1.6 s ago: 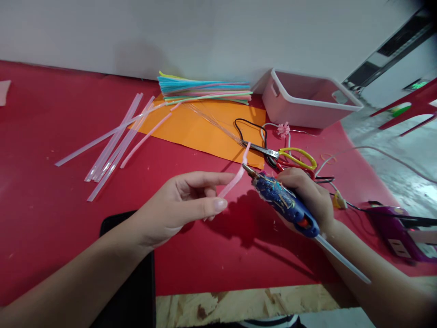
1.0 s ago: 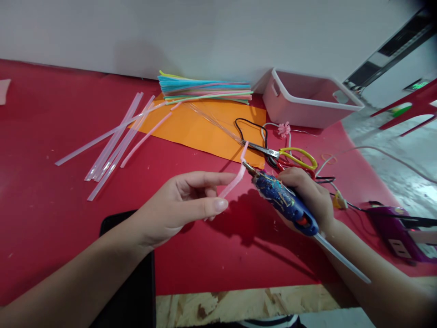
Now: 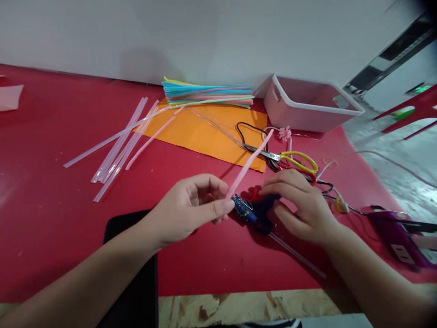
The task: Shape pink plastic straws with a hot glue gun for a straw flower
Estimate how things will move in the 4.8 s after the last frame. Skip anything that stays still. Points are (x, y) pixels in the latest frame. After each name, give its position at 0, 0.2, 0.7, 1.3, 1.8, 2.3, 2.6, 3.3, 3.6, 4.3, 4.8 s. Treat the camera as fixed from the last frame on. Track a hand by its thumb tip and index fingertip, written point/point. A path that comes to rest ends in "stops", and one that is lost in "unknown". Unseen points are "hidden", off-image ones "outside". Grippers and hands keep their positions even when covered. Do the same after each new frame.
pink plastic straw: (246, 168) (269, 199) (285, 197) (288, 200) (284, 196) (217, 155) (223, 159) (236, 179) stops
blue hot glue gun: (254, 213) (253, 214) (253, 214) (253, 214) (253, 214) (248, 213) (300, 196) (286, 215) (281, 219) (287, 214) (286, 212)
left hand: (240, 204)/(227, 202) (252, 244)/(238, 231) (249, 245)/(242, 239) (250, 235)/(246, 233) (246, 224)/(244, 228) (216, 175)/(212, 177) (217, 180)/(215, 179) (235, 195)/(223, 176) (237, 195)/(222, 175) (237, 192)/(222, 172) (235, 191)/(225, 172)
right hand: (274, 203)/(258, 199) (274, 205)/(261, 201) (280, 203)/(278, 207) (278, 205)/(273, 206) (280, 197)/(271, 193) (276, 206)/(251, 197) (283, 197)/(283, 185) (273, 210)/(270, 202) (274, 215)/(267, 203) (273, 210)/(271, 199) (274, 208)/(270, 198)

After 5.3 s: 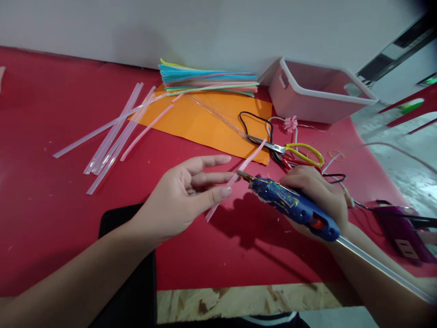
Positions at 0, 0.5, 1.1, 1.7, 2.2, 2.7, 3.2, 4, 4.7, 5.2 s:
pink plastic straw: (237, 174) (236, 176) (234, 174) (235, 173) (234, 173) (234, 172) (234, 173) (235, 173) (225, 143) (282, 181)
blue hot glue gun: (292, 206) (291, 204) (287, 199) (286, 197) (285, 197) (284, 197) (282, 195) (281, 194) (257, 212) (264, 216)
left hand: (237, 185)/(227, 162) (236, 188)/(228, 163) (234, 186)/(227, 161) (234, 187)/(228, 162) (234, 187)/(229, 162) (234, 187)/(228, 162) (233, 186)/(229, 161) (232, 187)/(228, 163) (222, 170)/(210, 153) (233, 207)/(252, 202)
right hand: (277, 204)/(274, 192) (276, 202)/(276, 190) (278, 199)/(277, 188) (277, 196)/(276, 187) (277, 192)/(275, 186) (276, 193)/(274, 186) (276, 191)/(273, 185) (275, 190)/(273, 185) (284, 206)/(255, 192) (297, 187)/(278, 189)

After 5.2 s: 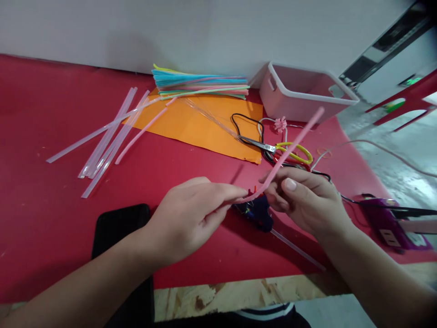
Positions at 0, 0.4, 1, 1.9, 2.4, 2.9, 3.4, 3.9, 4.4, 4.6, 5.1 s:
pink plastic straw: (270, 178) (290, 187) (252, 168) (221, 155) (241, 165) (238, 163) (237, 161) (235, 160) (249, 162) (242, 165) (237, 164)
blue hot glue gun: (255, 210) (255, 210) (255, 210) (268, 209) (274, 209) (275, 208) (277, 206) (277, 204) (277, 209) stops
left hand: (226, 204)/(243, 199) (229, 209)/(243, 201) (228, 193)/(225, 196) (225, 179)/(212, 177) (228, 184)/(221, 184) (228, 185)/(221, 187) (225, 191)/(221, 193) (226, 193)/(221, 197) (222, 189)/(223, 188) (223, 189)/(223, 189) (224, 193)/(222, 194)
right hand: (283, 182)/(267, 186) (272, 191)/(268, 195) (264, 196)/(263, 192) unknown

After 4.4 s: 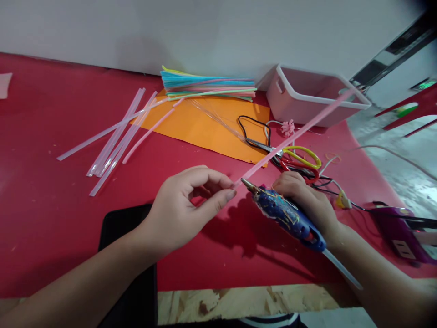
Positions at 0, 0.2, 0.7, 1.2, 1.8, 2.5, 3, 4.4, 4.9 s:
pink plastic straw: (258, 166) (251, 169) (246, 168) (245, 166) (245, 166) (253, 166) (252, 166) (248, 167) (247, 168)
left hand: (229, 192)/(231, 191) (230, 193)/(231, 192) (232, 196)/(230, 197) (234, 197)/(232, 202) (230, 191)/(227, 190) (229, 192)/(229, 194) (226, 190)/(229, 192) (225, 191)/(228, 195) (227, 193)/(229, 196)

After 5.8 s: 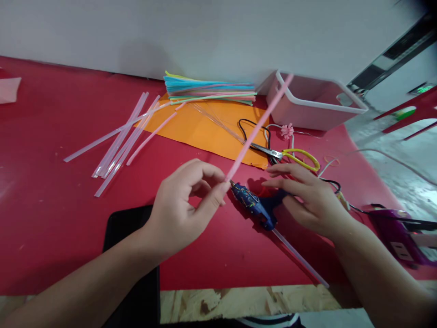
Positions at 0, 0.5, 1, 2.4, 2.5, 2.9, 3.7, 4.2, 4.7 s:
pink plastic straw: (244, 150) (287, 198) (297, 194) (267, 153) (262, 152) (222, 141) (232, 182) stops
blue hot glue gun: (257, 206) (257, 206) (257, 206) (257, 206) (257, 206) (254, 207) (286, 216) (276, 218) (277, 214)
left hand: (223, 184)/(222, 187) (241, 224)/(247, 207) (233, 201)/(233, 200) (256, 207)/(264, 192) (252, 204)/(257, 186) (230, 173)/(223, 160) (230, 207)/(230, 186) stops
right hand: (283, 193)/(263, 188) (275, 204)/(267, 212) (292, 199)/(282, 205) (265, 149)/(250, 166) (259, 145)/(246, 161) (288, 203)/(257, 193) (267, 211)/(262, 207) (262, 218)/(256, 206) (264, 212)/(258, 204)

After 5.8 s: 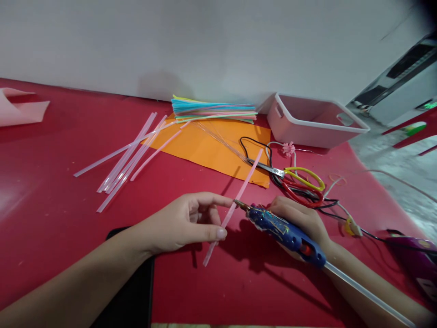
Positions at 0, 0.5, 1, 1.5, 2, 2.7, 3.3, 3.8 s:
pink plastic straw: (234, 204) (234, 205) (249, 229) (255, 238) (249, 236) (239, 217) (234, 201) (238, 200)
blue hot glue gun: (285, 233) (286, 231) (297, 228) (310, 225) (303, 226) (312, 229) (291, 246) (286, 245)
left hand: (232, 236)/(235, 209) (231, 235)/(236, 207) (238, 259)/(246, 237) (246, 290)/(248, 261) (249, 281)/(240, 260) (238, 237)/(234, 228) (235, 223)/(226, 216) (236, 224)/(225, 219)

